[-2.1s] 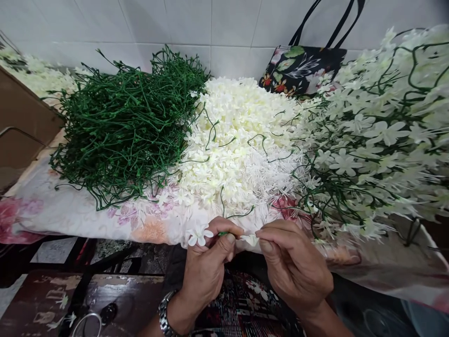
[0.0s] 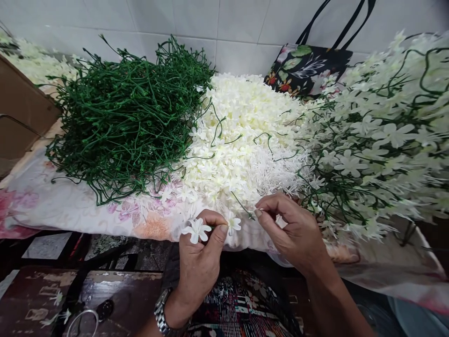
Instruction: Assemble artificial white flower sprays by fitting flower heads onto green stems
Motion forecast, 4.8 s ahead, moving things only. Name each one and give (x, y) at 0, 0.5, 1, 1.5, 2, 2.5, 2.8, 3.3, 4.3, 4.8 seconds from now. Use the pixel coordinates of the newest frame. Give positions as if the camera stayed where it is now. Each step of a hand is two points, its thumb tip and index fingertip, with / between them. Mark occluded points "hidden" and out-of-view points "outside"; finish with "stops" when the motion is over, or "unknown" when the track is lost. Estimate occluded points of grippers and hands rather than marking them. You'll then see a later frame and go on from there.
green stem with a white flower: (208, 231) (187, 227) (213, 226) (211, 238) (215, 233) (213, 238) (212, 242) (216, 236) (225, 241) (223, 244)
white flower head: (233, 224) (216, 217) (242, 222) (242, 230) (240, 235) (239, 236) (239, 233) (253, 232) (245, 238) (244, 240)
white plastic stamen: (257, 210) (266, 208) (249, 220) (247, 227) (246, 238) (245, 239) hidden hidden hidden hidden
left hand: (225, 223)/(226, 230) (211, 216)/(207, 223) (232, 219)/(232, 230) (230, 230)/(232, 230) (240, 230)/(240, 238) (232, 232)/(233, 238) (234, 237)/(240, 240) (241, 237)/(238, 243) (242, 239)/(241, 249) (243, 241)/(246, 248)
right hand: (264, 210)/(261, 216) (271, 209)/(269, 215) (253, 221)/(253, 226) (250, 224)/(251, 231) (248, 234)/(246, 237) (233, 252)/(238, 216) (247, 236)/(244, 238) (255, 230)/(255, 233) (253, 240)/(250, 244) (253, 245)/(249, 248)

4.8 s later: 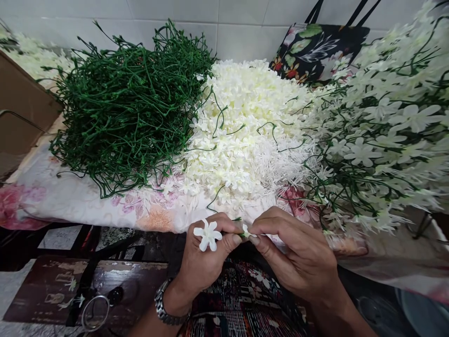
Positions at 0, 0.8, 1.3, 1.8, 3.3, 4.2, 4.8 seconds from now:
green stem with a white flower: (224, 235) (221, 232) (220, 229) (213, 235) (218, 236) (219, 230) (216, 225)
white flower head: (246, 231) (242, 228) (237, 227) (236, 237) (239, 235) (235, 230) (228, 230)
left hand: (245, 232)/(247, 239) (240, 229)/(243, 237) (235, 228)/(233, 237) (246, 236)/(235, 248) (235, 230)/(240, 242) (232, 227)/(230, 241) (230, 224)/(228, 234)
right hand: (255, 236)/(250, 240) (250, 232)/(245, 237) (243, 231)/(239, 234) (250, 242)/(240, 235) (249, 238)/(243, 238) (244, 234)/(232, 240) (239, 230)/(230, 239)

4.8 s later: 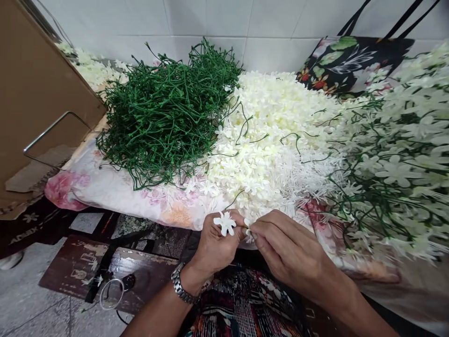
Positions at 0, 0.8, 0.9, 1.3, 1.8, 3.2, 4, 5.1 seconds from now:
green stem with a white flower: (236, 226) (241, 238) (244, 241) (252, 247) (254, 237) (349, 221) stops
white flower head: (248, 232) (263, 243) (264, 244) (269, 246) (265, 235) hidden hidden hidden
thin green forked stem: (234, 200) (234, 200) (234, 200) (234, 200) (234, 200) (236, 214) (246, 225) (253, 219)
left hand: (250, 227)/(247, 236) (265, 243)/(260, 250) (269, 245)/(267, 251) (260, 241)/(271, 252) (259, 232)/(266, 248) (225, 203)/(228, 210) (241, 227)/(244, 233) (248, 212)/(263, 207)
right hand: (259, 233)/(249, 240) (274, 260)/(271, 232) (281, 263)/(279, 243) (281, 247)/(275, 250) (277, 236)/(272, 245) (382, 253)/(384, 234) (275, 238)/(261, 240) (278, 213)/(271, 219)

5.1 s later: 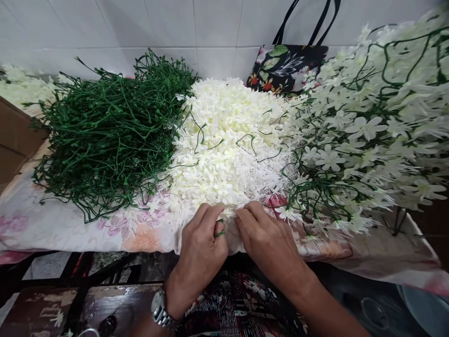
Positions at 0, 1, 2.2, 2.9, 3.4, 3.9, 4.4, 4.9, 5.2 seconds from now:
thin green forked stem: (220, 229) (188, 234) (184, 236) (200, 241) (217, 267) (217, 260) (221, 251) (224, 248) (219, 250)
white flower head: (229, 213) (215, 239) (210, 234) (234, 230) (235, 244) (227, 239) (226, 233) (225, 230) (223, 234)
left hand: (214, 223)/(228, 214) (217, 239)/(211, 235) (213, 233)/(207, 233) (216, 232)/(229, 225) (222, 247)/(238, 240) (219, 243)/(224, 264) (217, 242)/(218, 258) (217, 242)/(226, 254) (216, 243)/(221, 258)
right hand: (244, 217)/(240, 224) (230, 238)/(226, 244) (215, 253)/(211, 215) (245, 226)/(242, 235) (243, 240)/(244, 250) (237, 236)/(236, 244) (233, 230)/(233, 237) (232, 230)/(231, 238) (232, 232)/(229, 239)

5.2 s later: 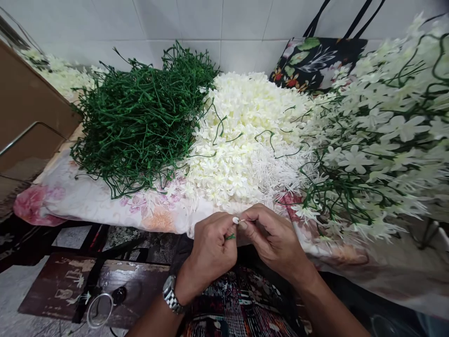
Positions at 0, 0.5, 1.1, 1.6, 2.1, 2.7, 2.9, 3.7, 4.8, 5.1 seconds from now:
thin green forked stem: (230, 236) (225, 237) (232, 235) (233, 233) (227, 235) (228, 233) (228, 235) (217, 213) (218, 213) (206, 206)
white flower head: (236, 221) (239, 223) (238, 221) (238, 220) (221, 200) (219, 229) (218, 231) (200, 218) (196, 211) (195, 209)
left hand: (227, 229)/(232, 242) (225, 231)/(224, 244) (227, 232)/(229, 243) (228, 233)/(227, 240) (234, 229)/(228, 222) (239, 236)/(229, 239) (235, 238)/(230, 242) (219, 211)/(223, 212) (210, 216)/(227, 208) (217, 205)/(218, 206)
right hand: (245, 220)/(242, 226) (251, 225)/(244, 225) (246, 220)/(241, 226) (245, 219)/(241, 226) (236, 245)/(230, 240) (239, 233)/(235, 246) (243, 236)/(234, 243) (268, 227)/(254, 222) (268, 226)/(261, 218) (266, 223)/(262, 223)

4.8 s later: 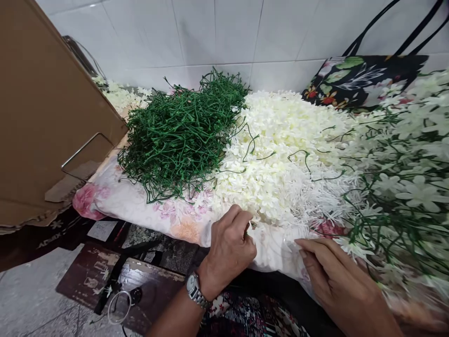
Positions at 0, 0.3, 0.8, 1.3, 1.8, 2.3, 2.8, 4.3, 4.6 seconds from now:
thin green forked stem: (246, 231) (238, 223) (239, 226) (247, 242) (242, 234) (249, 239) (257, 243) (262, 242) (259, 245)
white flower head: (227, 227) (226, 225) (227, 225) (237, 249) (230, 236) (239, 242) (236, 249) (255, 249) (248, 249)
white flower head: (253, 224) (251, 225) (260, 235) (267, 242) (265, 239) (270, 244) (283, 246) (270, 240) (273, 245)
white plastic stamen: (294, 245) (295, 248) (269, 240) (271, 242) (275, 244) hidden hidden hidden hidden
left hand: (238, 233)/(257, 227) (249, 223)/(250, 225) (267, 236)/(253, 232) (265, 241)/(272, 242) (267, 242)/(261, 238) (264, 240)/(263, 237) (267, 245)/(276, 242) (259, 246)/(263, 261) (259, 247)/(268, 258)
right hand: (305, 256)/(296, 244) (304, 252)/(299, 251) (281, 242)/(272, 247) (281, 242)/(273, 256) (268, 251)/(271, 233) (282, 248)/(277, 249) (290, 247)/(292, 255) (277, 242)/(272, 247) (286, 253)/(284, 240)

